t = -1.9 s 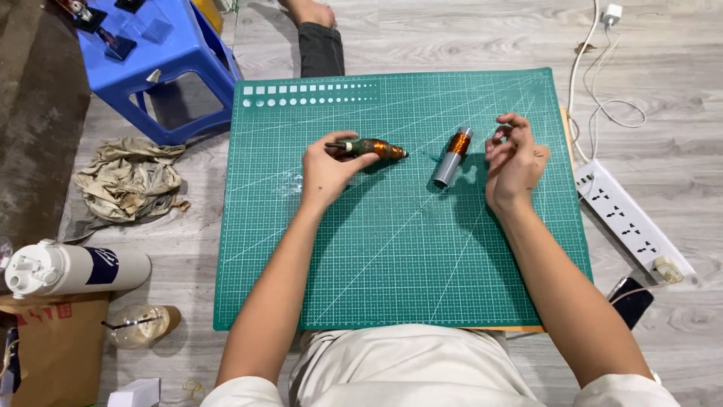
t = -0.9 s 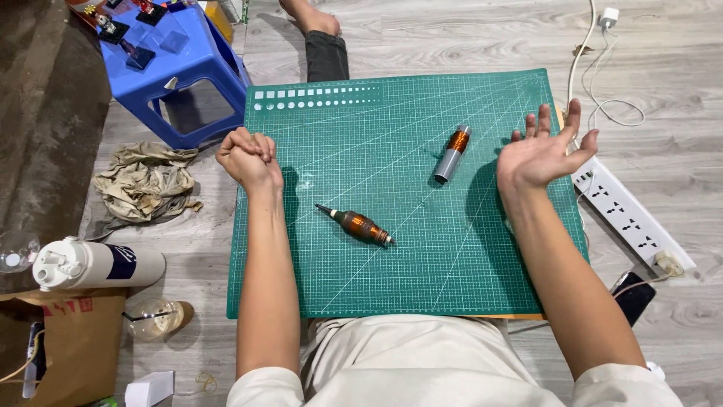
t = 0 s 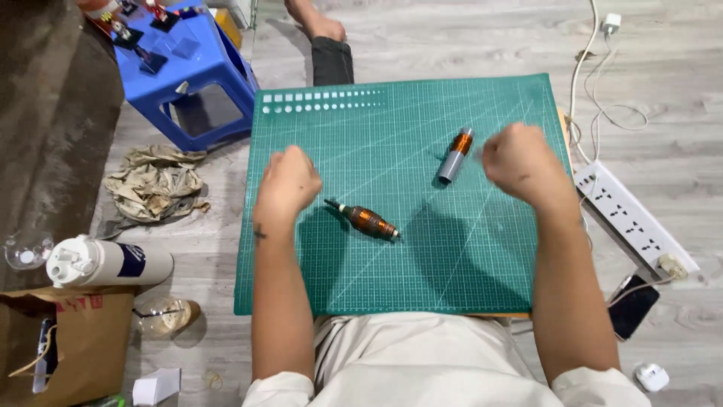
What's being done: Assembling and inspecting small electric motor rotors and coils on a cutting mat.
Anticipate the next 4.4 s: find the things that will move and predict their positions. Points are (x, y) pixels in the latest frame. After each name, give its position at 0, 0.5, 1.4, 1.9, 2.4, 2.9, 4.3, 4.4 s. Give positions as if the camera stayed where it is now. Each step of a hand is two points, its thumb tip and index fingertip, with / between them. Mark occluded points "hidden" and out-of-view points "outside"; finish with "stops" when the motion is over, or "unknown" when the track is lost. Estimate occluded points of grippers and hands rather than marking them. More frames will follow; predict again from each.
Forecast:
copper-wound motor rotor with shaft: (367, 220) (367, 220) (380, 214) (418, 176) (409, 181) stops
left hand: (312, 168)/(312, 182) (337, 191)/(332, 196) (385, 228)/(387, 203) (418, 179)/(424, 159) (421, 178)/(425, 169) (424, 184)/(423, 175) (415, 180)/(417, 178) (415, 179)/(417, 177)
right hand: (487, 149)/(510, 164) (436, 177)/(459, 205) (415, 206)/(412, 206) (450, 163)/(446, 164) (438, 169)/(435, 164) (436, 175)/(428, 169) (432, 178)/(433, 171) (431, 179)/(433, 172)

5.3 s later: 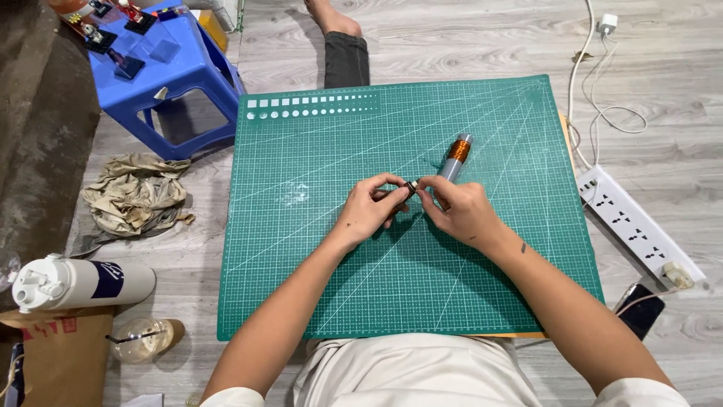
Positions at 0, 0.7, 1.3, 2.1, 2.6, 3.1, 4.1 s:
left hand: (404, 192)/(408, 189) (401, 178)/(407, 174) (409, 178)/(412, 172) (407, 181)/(404, 176) stops
right hand: (426, 190)/(418, 184) (413, 189)/(443, 174) (420, 183)/(443, 170) (424, 174)/(419, 175) (418, 179)/(414, 178) (425, 179)/(418, 178) (425, 173)/(422, 173)

